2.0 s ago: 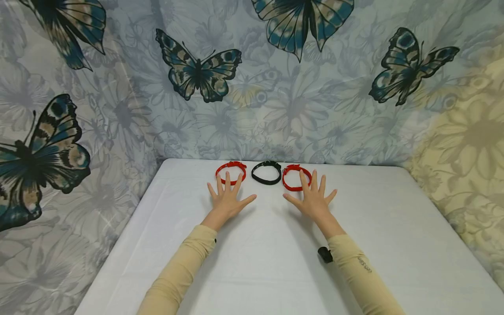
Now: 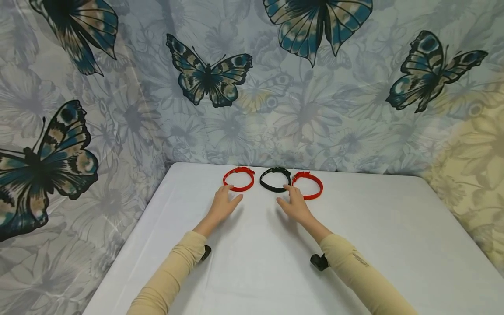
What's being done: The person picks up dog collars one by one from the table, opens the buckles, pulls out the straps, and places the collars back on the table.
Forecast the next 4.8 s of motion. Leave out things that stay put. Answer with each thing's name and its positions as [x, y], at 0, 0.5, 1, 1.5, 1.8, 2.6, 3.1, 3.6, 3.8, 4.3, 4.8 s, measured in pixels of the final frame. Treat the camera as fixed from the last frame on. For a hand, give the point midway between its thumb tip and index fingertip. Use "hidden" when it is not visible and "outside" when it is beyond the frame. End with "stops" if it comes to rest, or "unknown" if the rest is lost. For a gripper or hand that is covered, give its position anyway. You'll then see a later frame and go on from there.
red dog collar: [239, 179] [239, 179] [239, 179] [238, 179] [238, 179] [236, 185] [246, 191] [269, 211] [276, 218] [285, 228] [288, 235]
left hand: [244, 191] [234, 186] [230, 182] [229, 180] [230, 180] [229, 186] [238, 195] [260, 216] [266, 224] [274, 236] [275, 244]
right hand: [288, 192] [272, 190] [263, 185] [258, 183] [257, 183] [256, 186] [267, 194] [291, 214] [298, 222] [307, 231] [310, 242]

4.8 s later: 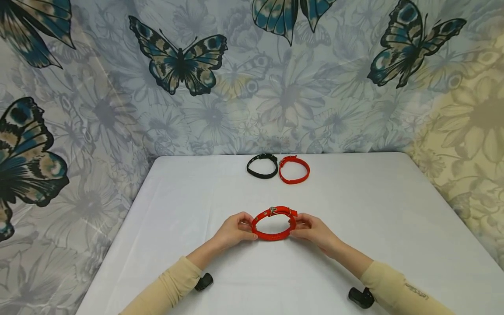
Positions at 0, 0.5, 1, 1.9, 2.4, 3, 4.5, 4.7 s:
left hand: [263, 232] [266, 234] [269, 238] [267, 237] [266, 233] [266, 233] [270, 225] [273, 223]

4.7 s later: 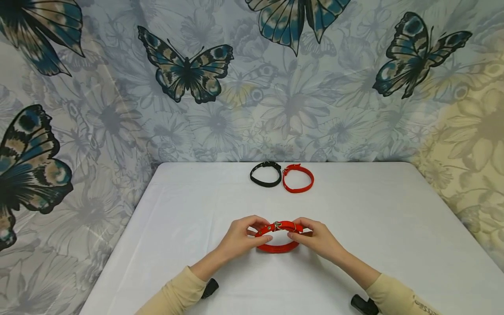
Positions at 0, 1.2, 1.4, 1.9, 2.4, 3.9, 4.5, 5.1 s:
left hand: [278, 233] [280, 232] [282, 231] [283, 229] [282, 230] [284, 223] [286, 226] [289, 227]

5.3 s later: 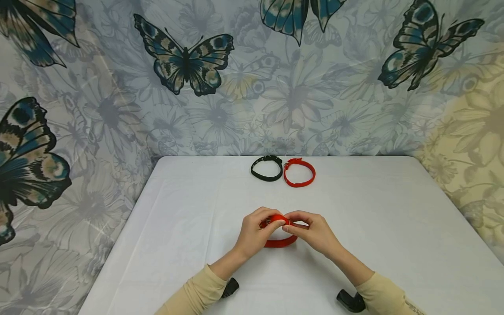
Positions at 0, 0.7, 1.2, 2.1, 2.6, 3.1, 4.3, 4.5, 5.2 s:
red dog collar: [280, 232] [277, 233] [276, 233] [280, 241] stops
left hand: [291, 221] [286, 212] [291, 208] [282, 204] [284, 206] [286, 205] [279, 229] [277, 237] [280, 231]

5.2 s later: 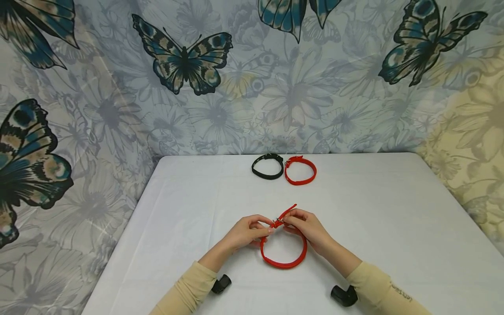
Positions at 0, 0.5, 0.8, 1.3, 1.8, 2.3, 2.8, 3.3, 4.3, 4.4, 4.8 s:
right hand: [291, 220] [291, 219] [292, 217] [288, 221] [291, 217] [290, 217] [290, 219] [291, 217] [294, 215] [295, 215] [299, 213]

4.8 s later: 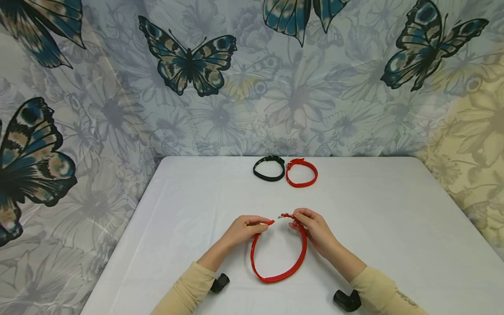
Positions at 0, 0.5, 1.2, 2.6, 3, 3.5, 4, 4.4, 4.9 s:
red dog collar: [279, 251] [279, 253] [278, 228] [283, 203] [282, 203] [282, 203] stops
left hand: [277, 226] [267, 222] [235, 191] [232, 200] [230, 203] [229, 203] [241, 197] [253, 183] [260, 172]
right hand: [300, 215] [302, 221] [331, 198] [349, 202] [350, 206] [347, 207] [326, 198] [300, 187] [289, 181]

